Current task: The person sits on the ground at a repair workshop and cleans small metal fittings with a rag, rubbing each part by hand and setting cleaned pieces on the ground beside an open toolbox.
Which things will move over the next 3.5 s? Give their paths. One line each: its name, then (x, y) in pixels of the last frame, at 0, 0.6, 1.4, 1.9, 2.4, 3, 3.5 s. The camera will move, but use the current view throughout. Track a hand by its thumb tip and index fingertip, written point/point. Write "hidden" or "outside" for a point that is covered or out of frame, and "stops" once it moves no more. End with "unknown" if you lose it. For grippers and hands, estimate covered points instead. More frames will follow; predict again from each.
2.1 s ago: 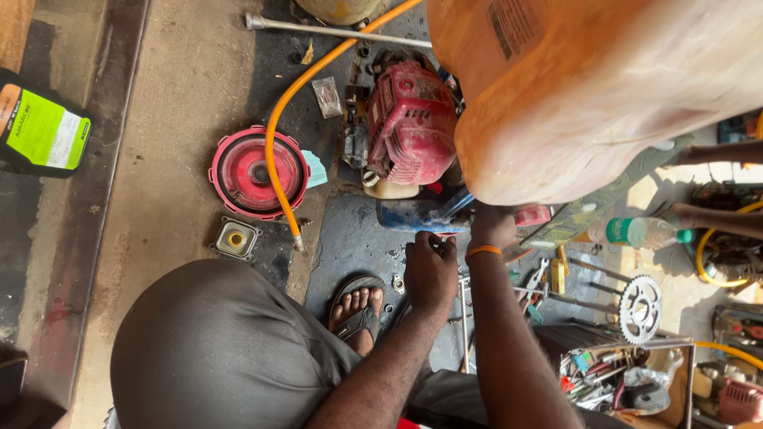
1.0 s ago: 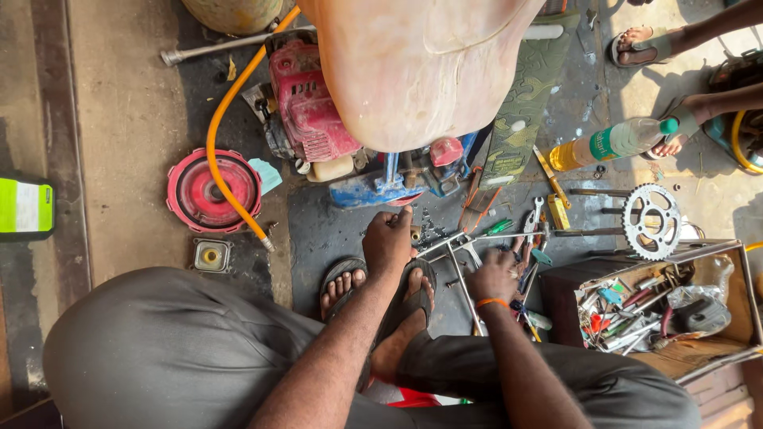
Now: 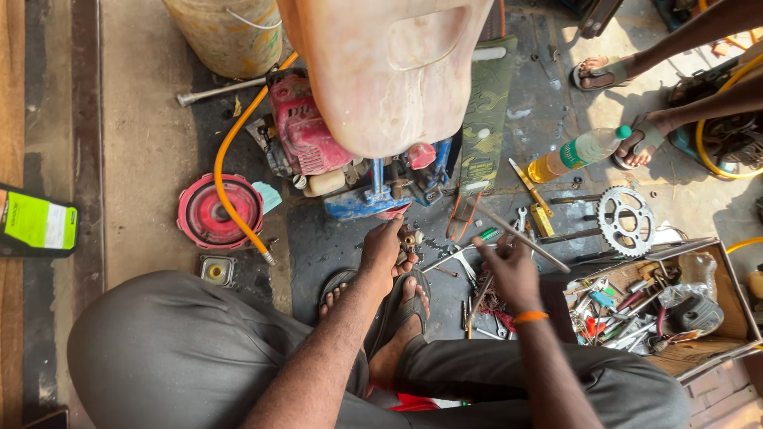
brass pump fitting: (409, 241) (443, 263) (439, 271) (470, 333) (457, 326) (470, 322) (443, 302)
long T-handle socket wrench: (520, 236) (586, 272) (588, 294) (596, 336) (603, 377) (622, 323) (596, 311)
left hand: (399, 213)/(409, 228) (438, 239)/(444, 255) (437, 245)/(441, 258) (462, 307)/(474, 327) (453, 296)/(461, 318) (461, 291)/(481, 313) (445, 271)/(449, 300)
right hand: (480, 235)/(493, 239) outside outside unknown

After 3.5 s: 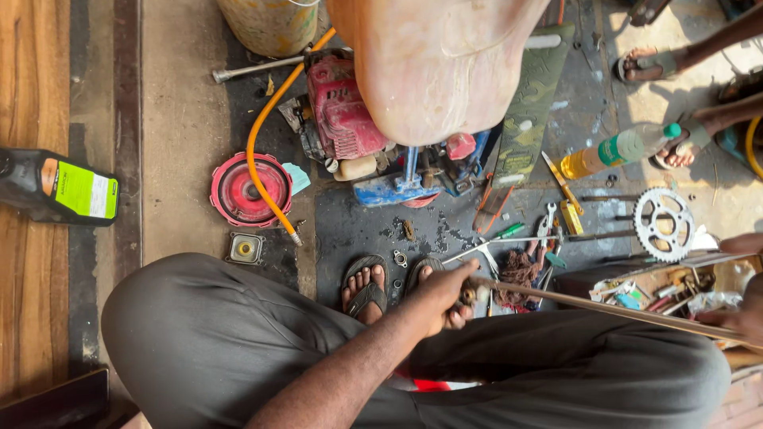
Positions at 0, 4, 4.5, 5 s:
brass pump fitting: (472, 294) (484, 278) (503, 319) (514, 315)
long T-handle socket wrench: (626, 313) hidden hidden (661, 360)
left hand: (476, 264)/(478, 292) (488, 248)/(485, 267) (505, 290)/(501, 306) (522, 285)/(512, 305)

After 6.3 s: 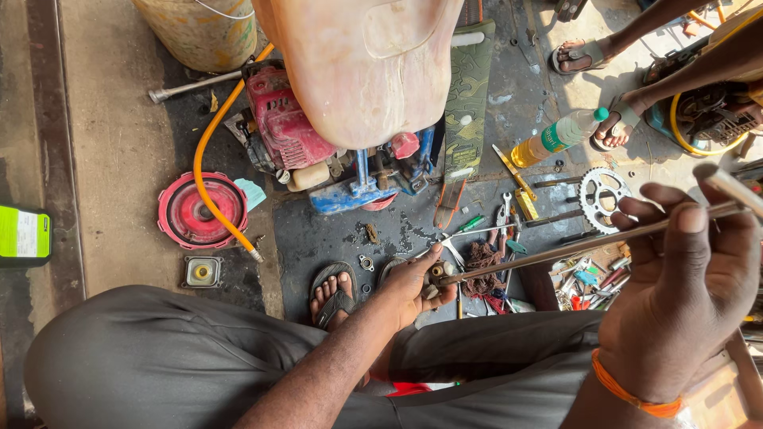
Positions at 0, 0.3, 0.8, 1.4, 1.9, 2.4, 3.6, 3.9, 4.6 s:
brass pump fitting: (438, 276) (440, 283) (437, 280) (447, 282) (449, 285) (442, 282) (429, 274) (421, 263) (424, 258)
long T-handle socket wrench: (590, 244) (584, 277) (593, 260) (605, 265) (603, 268) (601, 246) (606, 250) (490, 229) (481, 232)
left hand: (435, 246)/(439, 264) (439, 252)/(444, 273) (438, 251)/(443, 268) (445, 250)/(451, 262) (448, 253)/(455, 269) (442, 253)/(450, 265) (429, 247)/(434, 261) (417, 237)/(421, 248) (421, 234)/(425, 241)
right hand: (705, 237)/(690, 211) (724, 211)/(685, 207) (727, 224)/(698, 212) outside outside/(762, 237) (747, 232)/(715, 217) (761, 203)/(742, 190) (487, 201)/(472, 219) (436, 241)/(433, 240)

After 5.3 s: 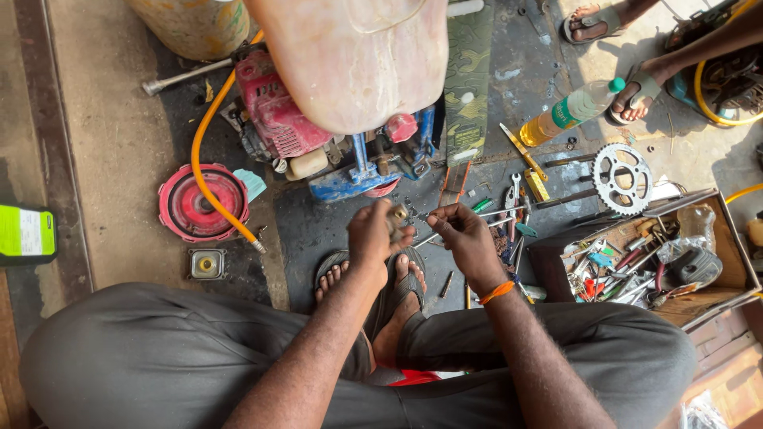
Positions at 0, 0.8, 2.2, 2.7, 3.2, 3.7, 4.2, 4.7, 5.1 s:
brass pump fitting: (398, 220) (363, 203) (413, 228) (410, 229) (446, 230) (362, 214) (369, 210) (389, 208) (397, 204)
small metal valve piece with bolts: (417, 216) hidden hidden (438, 276) stops
left hand: (385, 202)/(393, 210) (355, 180)/(366, 191) (421, 201)/(397, 225) (397, 198)/(400, 213) unknown
right hand: (428, 217)/(429, 216) (376, 207)/(385, 180) (404, 250)/(414, 224) (411, 246)/(413, 225) (432, 232)/(437, 211) (385, 233)/(391, 227) (436, 220)/(444, 219) (470, 275)/(475, 277) (454, 242)/(457, 234)

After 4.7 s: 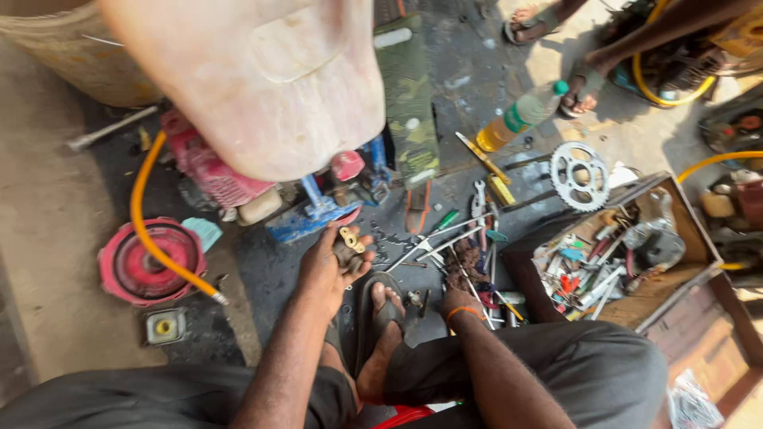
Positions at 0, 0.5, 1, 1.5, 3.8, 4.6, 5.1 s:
brass pump fitting: (348, 248) (352, 248) hidden hidden hidden (327, 243) (351, 248)
green-handled screwdriver with yellow shaft: (446, 310) (446, 310) (509, 274) (506, 265) (455, 305) stops
right hand: (445, 298)/(450, 297) (422, 270)/(424, 259) (486, 244)/(478, 206) (542, 308)/(533, 264) (432, 250)/(411, 246) (366, 256)/(378, 240) (399, 411)/(420, 381)

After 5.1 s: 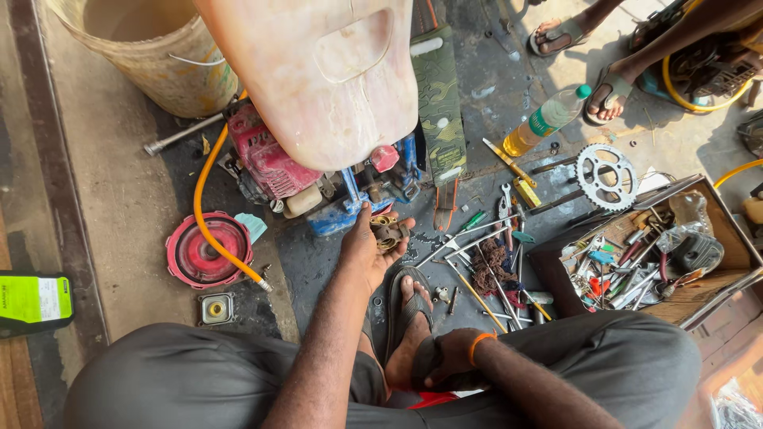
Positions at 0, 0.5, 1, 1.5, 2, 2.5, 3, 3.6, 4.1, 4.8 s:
brass pump fitting: (386, 232) (386, 240) (385, 228) (404, 220) (417, 244) (412, 251) (413, 247) (363, 223) (385, 230) (401, 251)
thin dark-handled pick: hidden hidden hidden hidden (439, 256) (426, 261) (431, 262) (382, 280) (418, 239) (415, 262)
left hand: (364, 208)/(391, 216) (378, 219)/(386, 221) (370, 215)/(381, 213) (380, 191)/(404, 196) (408, 212)/(413, 217) (398, 220)/(407, 229) (413, 224)/(414, 237) (347, 193)/(355, 212) (373, 200)/(384, 214) (394, 220)/(399, 233)
right hand: (429, 388)/(449, 365) (419, 383)/(438, 363) (476, 246)/(480, 241) (468, 253)/(473, 248) (448, 260)/(440, 269) (427, 273)/(425, 275) (412, 271)/(412, 260) (370, 278)/(374, 273) (420, 242)/(407, 250) (416, 262)/(415, 283)

